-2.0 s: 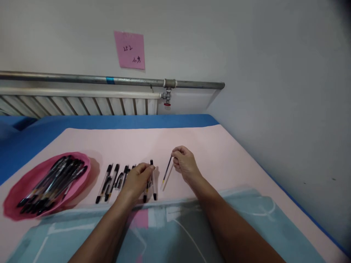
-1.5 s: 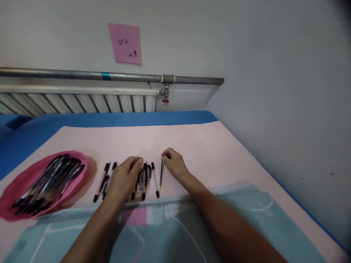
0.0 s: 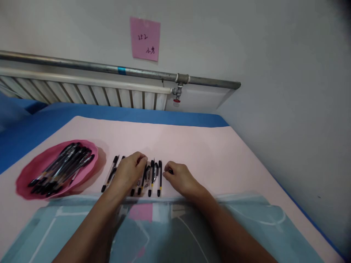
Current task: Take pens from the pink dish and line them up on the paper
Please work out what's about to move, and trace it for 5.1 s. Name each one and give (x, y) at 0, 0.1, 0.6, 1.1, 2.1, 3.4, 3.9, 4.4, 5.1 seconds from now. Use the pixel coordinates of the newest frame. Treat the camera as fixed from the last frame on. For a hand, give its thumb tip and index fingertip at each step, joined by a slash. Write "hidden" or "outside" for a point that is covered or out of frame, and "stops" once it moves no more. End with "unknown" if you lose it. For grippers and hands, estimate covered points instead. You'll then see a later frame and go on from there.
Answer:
clear pen cap with black clip: (170, 171) (171, 170) (170, 173) (173, 163) (163, 170) stops
clear pen with black ends: hidden hidden hidden hidden hidden (81, 146) (164, 168) (173, 173) (167, 170)
clear pen cap with black clip: hidden hidden hidden hidden hidden (83, 140) (167, 161) (176, 166) (182, 159)
left hand: (146, 157)/(148, 161) (146, 157)/(148, 162) (146, 158)/(148, 162) (146, 159)/(148, 162) (119, 146)/(119, 147) (88, 146)/(88, 148) (169, 164)/(167, 169) (179, 169)/(180, 175) (173, 169)/(174, 171)
right hand: (166, 172)/(166, 174) (166, 171)/(166, 174) (167, 174)/(162, 177) (168, 167)/(165, 161) (172, 165)/(166, 163) (172, 162)/(168, 163) (173, 155)/(166, 158) (179, 154)/(173, 158) (173, 156)/(175, 161)

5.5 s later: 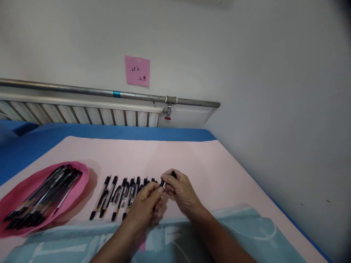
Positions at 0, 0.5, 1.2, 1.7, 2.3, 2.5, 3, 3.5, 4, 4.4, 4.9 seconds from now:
clear pen with black ends: (159, 189) (159, 192) (158, 192) (159, 190) (159, 190) (160, 189) (158, 190) (159, 211) (165, 199) (165, 199) (159, 199)
thin black ink refill: hidden hidden hidden hidden hidden (166, 176) (165, 176) (188, 167) (172, 196) (172, 197) (163, 195)
clear pen cap with black clip: (174, 175) (174, 173) (175, 175) (176, 174) (175, 176) (180, 172) (178, 175) (209, 162) (179, 171) (177, 174) (168, 174)
left hand: (164, 185)/(161, 193) (160, 184)/(162, 194) (162, 183)/(163, 193) (162, 183)/(163, 194) (161, 186)/(161, 197) (163, 185)/(163, 195) (161, 184)/(163, 193) (168, 193)/(169, 201) (159, 187)/(160, 182) (146, 176)/(148, 176) (146, 177)/(148, 177)
right hand: (163, 175)/(166, 179) (167, 171)/(163, 172) (164, 174)/(167, 177) (164, 174)/(165, 175) (162, 174)/(166, 177) (169, 170)/(169, 171) (166, 175)/(170, 174) (195, 159)/(199, 161) (174, 175)/(173, 175) (175, 177)/(174, 178) (165, 175)/(164, 175)

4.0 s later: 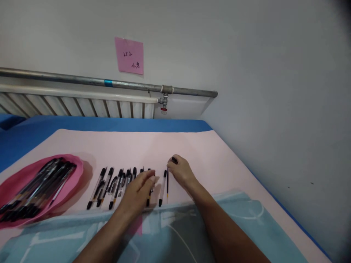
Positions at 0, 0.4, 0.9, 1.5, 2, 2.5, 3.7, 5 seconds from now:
clear pen with black ends: (163, 188) (163, 188) (155, 187) stops
thin black ink refill: (168, 184) (168, 185) (159, 183) stops
clear pen cap with black clip: (174, 161) (173, 163) (165, 163) (162, 166) (164, 166) (165, 184) (156, 178) (158, 177)
left hand: (154, 176)/(155, 171) (140, 165)/(143, 165) (141, 167)/(144, 167) (142, 168)/(144, 167) (141, 173)/(145, 173) (142, 175)/(145, 177) (121, 164)/(123, 164) (57, 170)/(56, 174)
right hand: (170, 164)/(169, 165) (171, 167)/(170, 167) (161, 165)/(160, 165) (158, 167)/(157, 167) (162, 169)/(160, 170) (162, 188)/(165, 193) (164, 178)/(160, 180) (166, 174)/(166, 178)

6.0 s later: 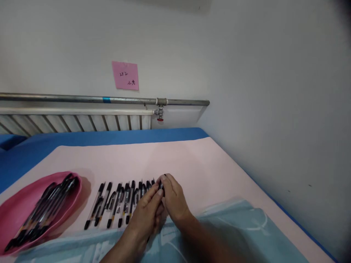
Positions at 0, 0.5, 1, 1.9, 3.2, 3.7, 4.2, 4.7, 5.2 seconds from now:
clear pen with black ends: (159, 194) (150, 200) (150, 202) (149, 203) (149, 202) (148, 206) (148, 207) (148, 211) (169, 188)
thin black ink refill: hidden hidden hidden hidden hidden hidden (159, 182) (168, 174) (175, 169)
left hand: (163, 187)/(161, 184) (157, 188)/(158, 188) (157, 188)/(157, 197) (155, 188)/(156, 198) (156, 188)/(155, 198) (155, 188)/(155, 199) (156, 189)/(158, 197) (158, 194)/(159, 204) (173, 180)/(170, 188)
right hand: (162, 176)/(159, 185) (167, 174)/(167, 174) (157, 181)/(160, 185) (156, 180)/(155, 181) (156, 180)/(158, 182) (157, 180)/(159, 181) (167, 173)/(169, 172) (179, 161)/(183, 161) (184, 157)/(186, 157)

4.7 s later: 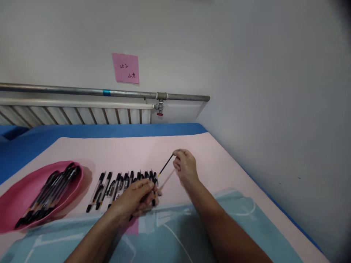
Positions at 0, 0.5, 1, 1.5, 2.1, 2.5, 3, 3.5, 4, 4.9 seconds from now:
clear pen with black ends: (145, 196) (165, 177) (162, 184) (163, 186) (162, 182) (161, 183) (161, 183) (160, 183) stops
thin black ink refill: (166, 164) (173, 161) (170, 166) (164, 172) (162, 174) (162, 175) (161, 174) (162, 174) (162, 175) (159, 177)
clear pen cap with black clip: hidden hidden (181, 152) (172, 157) (167, 160) (166, 162) (166, 163) (164, 164) (163, 164) (168, 176)
left hand: (155, 181)/(156, 191) (170, 170)/(167, 177) (164, 170)/(161, 174) (152, 174)/(150, 178) (168, 195)/(168, 204) (171, 199)/(172, 206) (173, 201)/(176, 206) (175, 201)/(177, 207) (174, 201)/(177, 206) (143, 172)/(145, 175)
right hand: (176, 152)/(180, 153) (182, 150)/(184, 150) (178, 153)/(178, 153) (169, 158)/(169, 158) (165, 162)/(163, 161) (163, 163)/(161, 162) (162, 163)/(160, 162) (162, 163)/(158, 162) (161, 163)/(158, 162) (164, 177)/(162, 180)

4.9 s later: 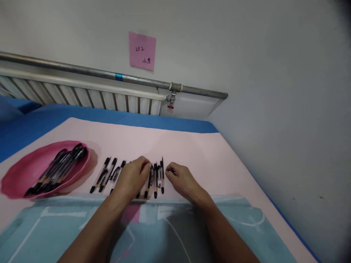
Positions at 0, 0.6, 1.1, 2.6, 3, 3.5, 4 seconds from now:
clear pen cap with black clip: (173, 171) (168, 158) (175, 174) (173, 187) (172, 187) (173, 187) (171, 171)
left hand: (149, 163)/(151, 167) (149, 165)/(151, 168) (148, 165)/(150, 168) (151, 170)/(150, 174) (151, 171)/(150, 175) (152, 172)/(150, 177) (143, 164)/(142, 168)
right hand: (169, 171)/(166, 174) (165, 157)/(162, 157) (171, 174)/(170, 178) (170, 189)/(166, 188) (169, 189)/(166, 191) (169, 189)/(166, 189) (175, 176)/(170, 164)

